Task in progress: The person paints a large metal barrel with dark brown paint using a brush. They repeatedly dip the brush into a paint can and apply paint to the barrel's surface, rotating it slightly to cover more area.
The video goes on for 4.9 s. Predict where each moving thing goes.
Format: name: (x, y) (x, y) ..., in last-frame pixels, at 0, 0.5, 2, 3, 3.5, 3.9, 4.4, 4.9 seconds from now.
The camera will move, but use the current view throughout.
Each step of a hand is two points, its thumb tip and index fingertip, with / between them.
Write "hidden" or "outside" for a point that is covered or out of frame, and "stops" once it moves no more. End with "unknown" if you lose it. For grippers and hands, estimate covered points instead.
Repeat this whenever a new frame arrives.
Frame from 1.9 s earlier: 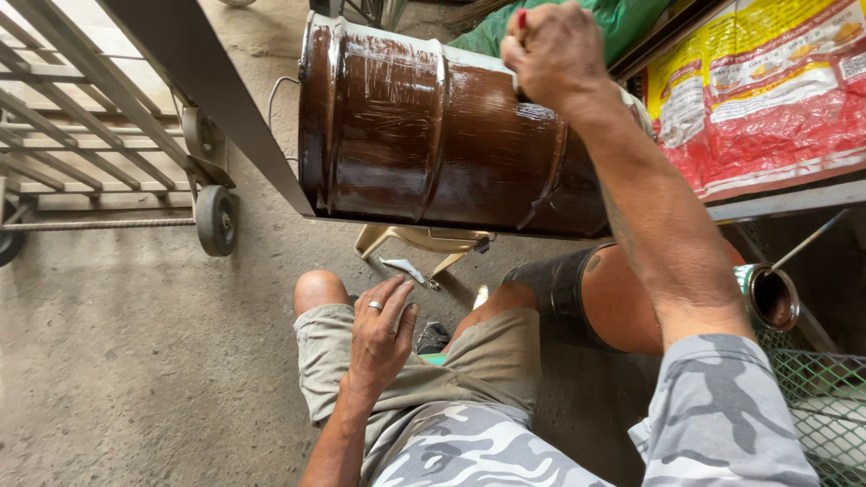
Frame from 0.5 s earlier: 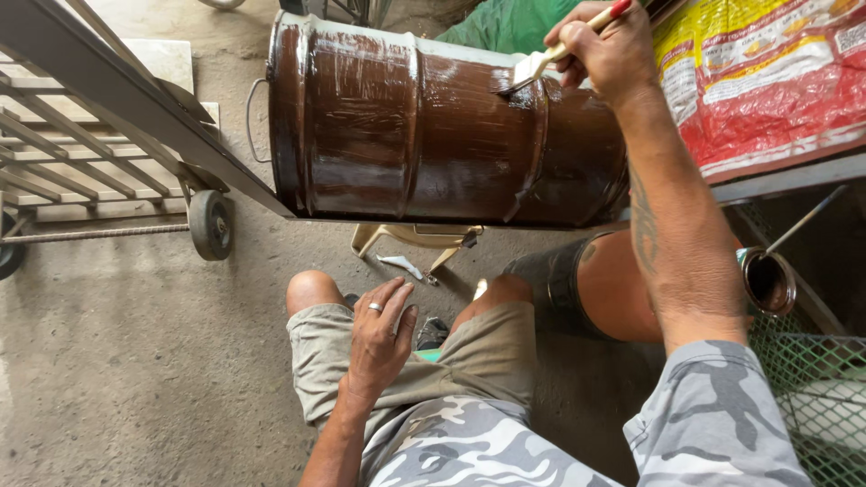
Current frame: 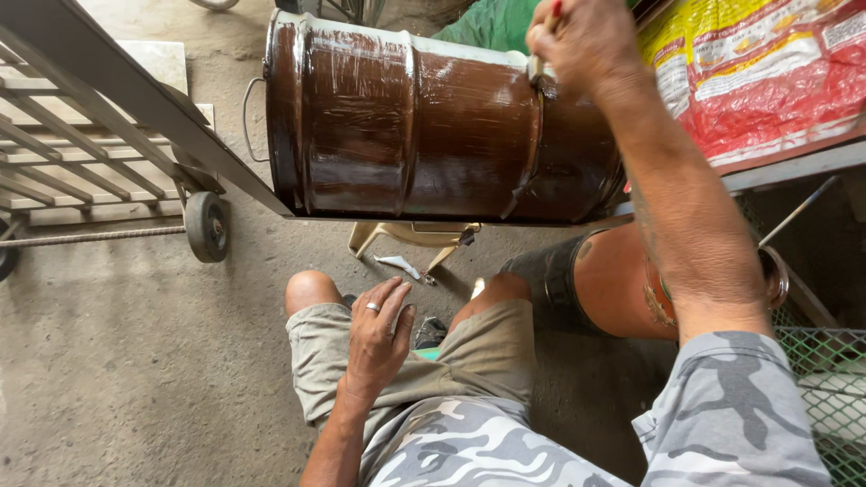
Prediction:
paintbrush with cream handle and red tip: (544, 51) (566, 34) (465, 158) (435, 254) (561, 267) (444, 259) (524, 258) (445, 269)
left hand: (410, 309)/(406, 285) (408, 307)/(402, 284) (409, 271)/(403, 241) (395, 283)/(386, 254) (394, 293)/(387, 268) (391, 293)/(384, 269) (393, 293)/(387, 269) (395, 293)/(391, 268)
right hand: (531, 29)/(531, 38) (577, 3)/(563, 16) (458, 150)/(459, 151) (443, 280)/(443, 260) (556, 286)/(558, 267) (435, 278)/(436, 261) (519, 275)/(519, 260) (445, 284)/(445, 269)

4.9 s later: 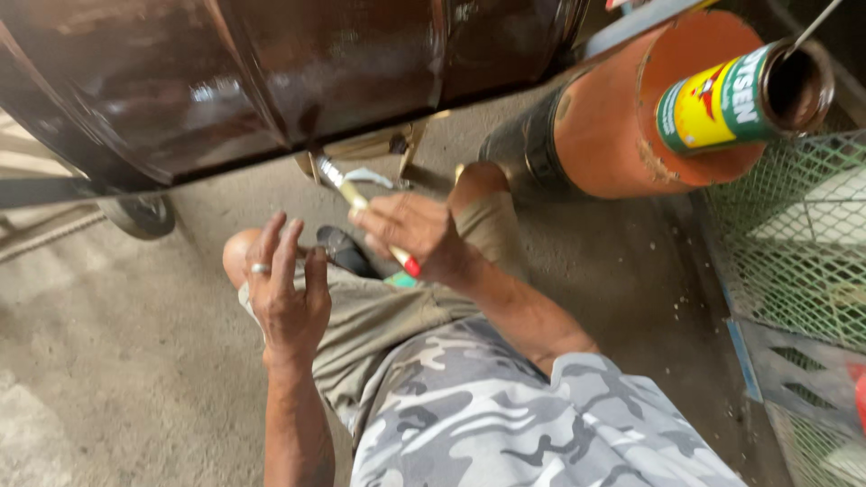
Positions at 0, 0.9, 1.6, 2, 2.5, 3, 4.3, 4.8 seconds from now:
paintbrush with cream handle and red tip: (360, 204) (495, 144) (566, 141) (531, 148) (441, 150) (550, 81) (453, 41) (526, 5)
left hand: (317, 248)/(298, 224) (334, 242)/(319, 217) (340, 240)/(327, 214) (345, 240)/(332, 213) (364, 200)/(352, 163) (344, 146)/(321, 99) (346, 161)/(327, 116) (346, 163)/(330, 120)
right hand: (366, 222)/(360, 205) (490, 165)/(487, 143) (554, 164)/(557, 143) (534, 175)/(530, 154) (452, 185)/(447, 166) (536, 112)/(539, 87) (465, 47)/(449, 35) outside

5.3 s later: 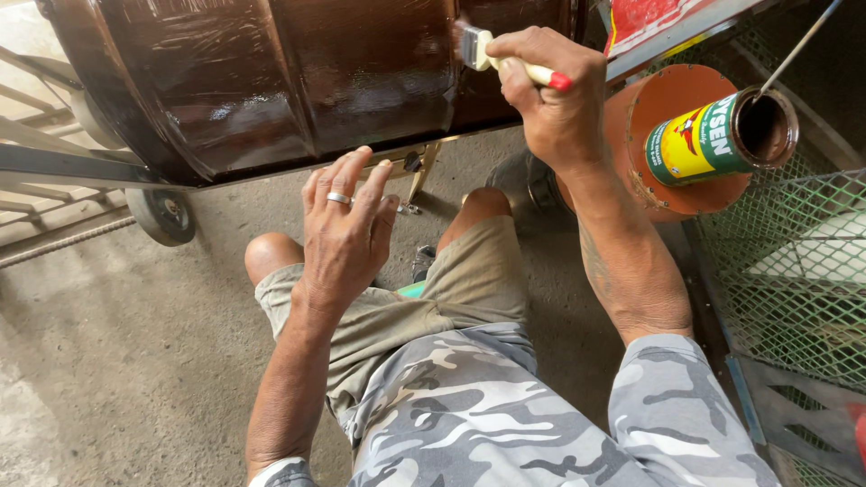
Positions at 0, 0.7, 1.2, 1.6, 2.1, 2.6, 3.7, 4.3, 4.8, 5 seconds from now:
paintbrush with cream handle and red tip: (503, 58) (530, 48) (545, 7) outside outside outside outside outside outside outside
left hand: (390, 203)/(384, 164) (393, 205)/(389, 168) (393, 204)/(387, 168) (393, 206)/(386, 168) (387, 206)/(381, 170) (384, 207)/(377, 170) (379, 204)/(373, 165) (370, 169)/(362, 132) (374, 172)/(365, 135) (376, 174)/(366, 136)
right hand: (511, 62)/(501, 51) (530, 60)/(520, 49) outside outside outside outside outside outside outside outside

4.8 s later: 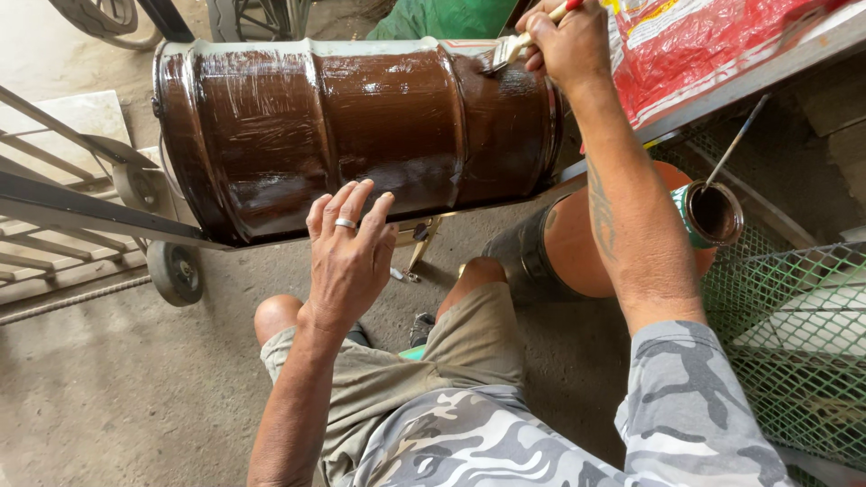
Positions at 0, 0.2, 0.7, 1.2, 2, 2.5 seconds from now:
paintbrush with cream handle and red tip: (528, 37) (544, 33) (542, 26) (486, 37) (487, 35) (500, 34)
right hand: (534, 14)/(523, 25) (546, 15)/(546, 27) (538, 23)/(540, 26) (483, 20)/(475, 32) (490, 13)/(479, 23) (508, 15)/(495, 25)

